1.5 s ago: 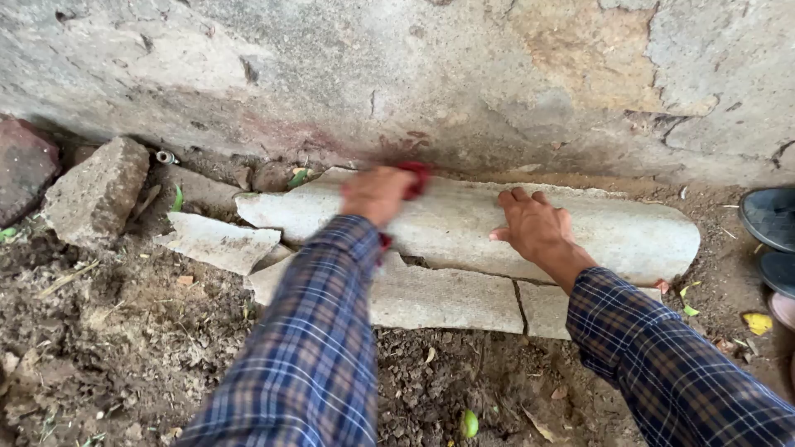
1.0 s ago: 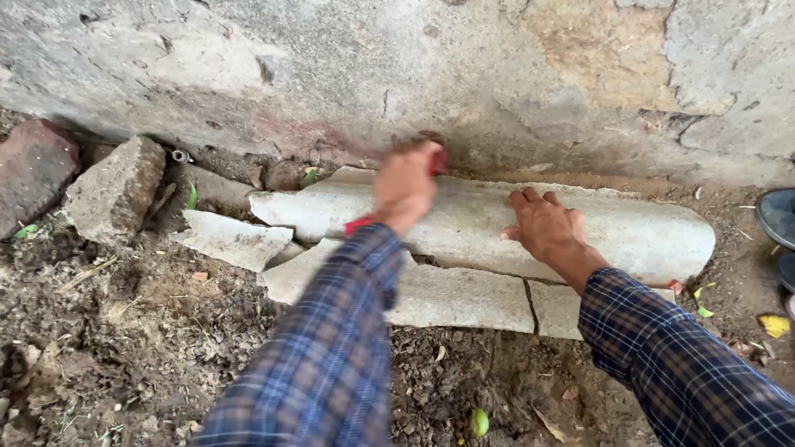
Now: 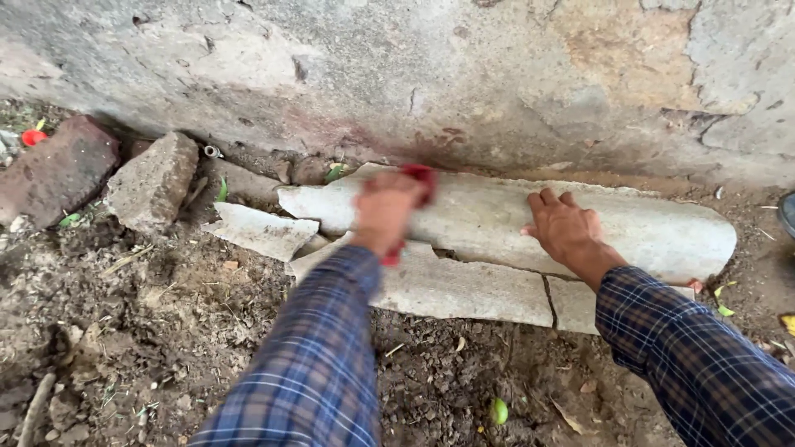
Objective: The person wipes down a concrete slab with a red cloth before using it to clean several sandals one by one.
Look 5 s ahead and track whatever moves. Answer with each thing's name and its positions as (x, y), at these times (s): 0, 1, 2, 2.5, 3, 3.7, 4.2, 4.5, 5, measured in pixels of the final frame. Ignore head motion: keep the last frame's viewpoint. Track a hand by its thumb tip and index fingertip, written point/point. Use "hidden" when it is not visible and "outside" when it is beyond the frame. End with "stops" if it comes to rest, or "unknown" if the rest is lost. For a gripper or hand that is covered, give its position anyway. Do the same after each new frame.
red cloth: (412, 190) (382, 244) (372, 241) (387, 249) (394, 250) (408, 257) (389, 252) (368, 294) (445, 254)
left hand: (408, 207)/(416, 190) (384, 255)/(394, 232) (368, 234)/(370, 224) (382, 240)/(385, 232) (389, 240)/(391, 235) (407, 251)/(410, 248) (390, 244)/(408, 240) (381, 319)/(397, 268) (476, 203)/(441, 195)
right hand: (522, 233)/(535, 202) (533, 218)/(510, 198) (469, 317)/(458, 261) (497, 329)/(479, 263) (510, 330)/(494, 265) (523, 336)/(505, 267) (516, 336)/(502, 264) (504, 341)/(488, 275) (461, 287)/(470, 193)

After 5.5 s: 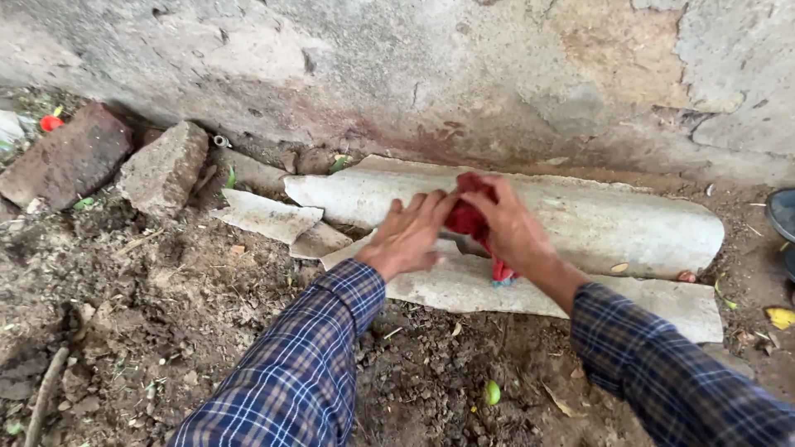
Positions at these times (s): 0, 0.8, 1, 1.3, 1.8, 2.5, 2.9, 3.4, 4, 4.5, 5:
red cloth: (472, 214) (476, 243) (549, 249) (489, 207) (523, 183) (601, 222) (606, 231) (542, 213) (546, 221) (598, 234) (566, 215)
left hand: (433, 261)/(451, 190) (419, 273)/(434, 192) (419, 267)/(436, 189) (416, 248)/(435, 192) (425, 229)/(438, 190) (433, 230)/(442, 201) (425, 226)/(438, 195) (434, 231)/(443, 196) (447, 237)/(444, 195) (454, 243)/(441, 197) (456, 239)/(434, 193)
right hand: (481, 231)/(468, 197) (492, 261)/(474, 249) (552, 262)/(535, 251) (498, 236)/(467, 196) (523, 212)/(516, 166) (578, 217)/(616, 207) (626, 248)/(606, 196) (550, 251)/(532, 199) (541, 213)/(529, 185) (595, 208)/(622, 218) (577, 194)/(586, 172)

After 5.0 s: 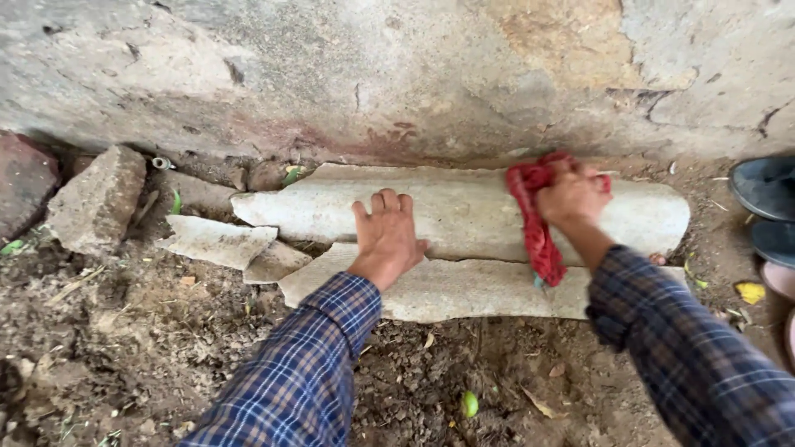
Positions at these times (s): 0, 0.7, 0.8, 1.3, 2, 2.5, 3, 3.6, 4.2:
red cloth: (537, 209) (454, 201) (429, 211) (452, 188) (437, 206) (356, 192) (286, 216) (318, 200) (376, 219)
left hand: (426, 247)/(399, 200) (438, 204)/(454, 177) (410, 204)/(419, 185) (446, 210)/(461, 177) (415, 232)/(423, 197) (354, 214)/(344, 182) (272, 220)/(246, 183) (304, 205)/(306, 172) (372, 215)/(383, 198)
right hand: (546, 187)/(552, 163) (485, 223)/(491, 178) (481, 233)/(484, 184) (481, 231)/(494, 191) (486, 233)/(481, 193) (487, 233)/(482, 193) (489, 231)/(485, 192) (485, 231)/(485, 191) (490, 168)/(497, 177)

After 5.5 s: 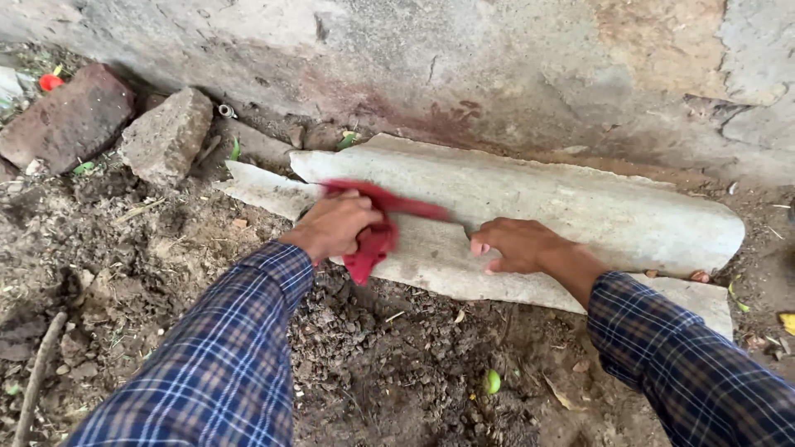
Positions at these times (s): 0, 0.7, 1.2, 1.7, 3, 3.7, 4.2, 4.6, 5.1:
red cloth: (373, 226) (381, 199) (503, 155) (489, 164) (459, 244) (475, 272) (491, 227) (519, 259) (457, 274)
left hand: (357, 246)/(387, 231) (376, 206)/(368, 151) (490, 225)/(446, 145) (471, 208)/(472, 193) (417, 272)/(412, 248) (413, 253)/(422, 236) (414, 243)/(424, 224) (428, 265)/(430, 215) (421, 227)/(429, 223)
right hand: (488, 272)/(478, 255) (467, 253)/(469, 186) (502, 167)/(504, 141) (499, 177)/(507, 143) (490, 257)/(462, 246) (502, 283)/(477, 271) (499, 258)/(482, 203) (520, 279)/(508, 272) (485, 294)/(450, 296)

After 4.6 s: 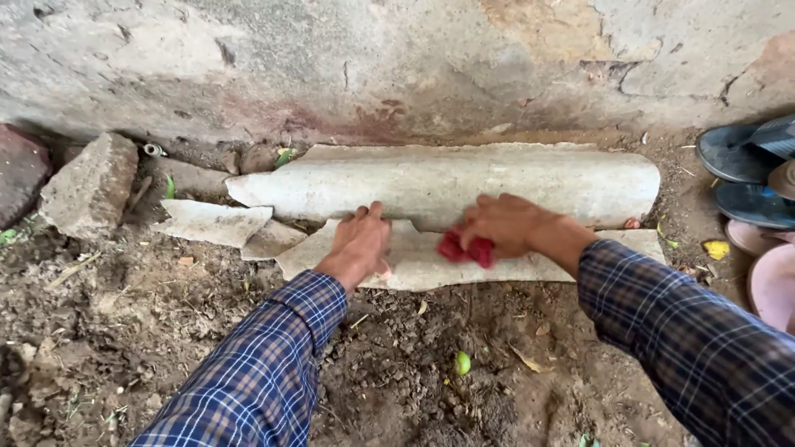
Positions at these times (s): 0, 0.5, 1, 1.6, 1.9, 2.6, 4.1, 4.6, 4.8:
red cloth: (465, 246) (408, 273) (445, 240) (560, 236) (549, 246) (539, 224) (519, 190) (527, 229) (529, 252)
left hand: (381, 270)/(374, 220) (366, 234)/(374, 228) (367, 238)/(373, 232) (470, 278)/(494, 245) (494, 271)/(499, 234) (497, 277)/(510, 199) (506, 220)/(506, 158) (509, 243)/(524, 224) (512, 267)/(521, 256)
right hand: (468, 266)/(457, 261) (439, 287)/(405, 297) (446, 278)/(441, 238) (551, 257)/(540, 232) (541, 255)/(534, 236) (546, 242)/(529, 215) (530, 202)/(534, 160) (573, 291)/(543, 225) (570, 292)/(544, 229)

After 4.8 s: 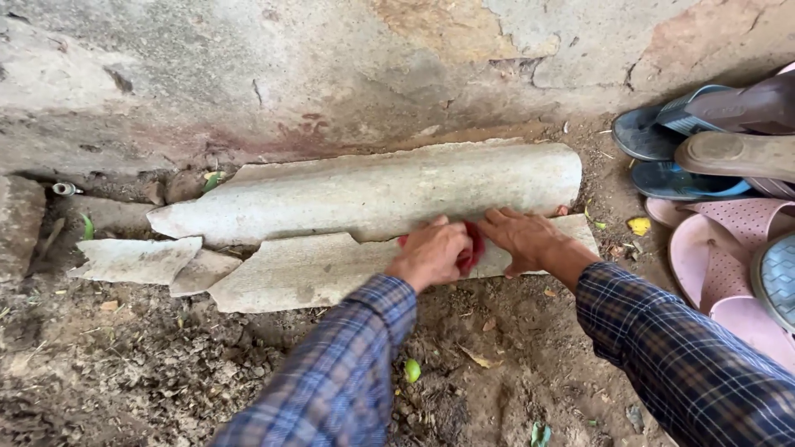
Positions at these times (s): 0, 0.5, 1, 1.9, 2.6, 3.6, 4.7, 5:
red cloth: (465, 248) (404, 273) (275, 248) (358, 224) (448, 191) (496, 184) (371, 179) (451, 142)
left hand: (450, 265)/(458, 253) (418, 261)/(416, 249) (359, 251)/(363, 239) (370, 199)/(370, 187) (319, 226)/(333, 187) (311, 205)/(334, 192) (378, 189)/(359, 140) (447, 150)/(438, 115)
right hand: (509, 281)/(479, 223) (494, 264)/(480, 234) (434, 256)/(424, 239) (383, 195)/(359, 177) (437, 192)/(422, 170) (480, 171)/(489, 174) (379, 144)/(378, 132) (484, 121)/(472, 129)

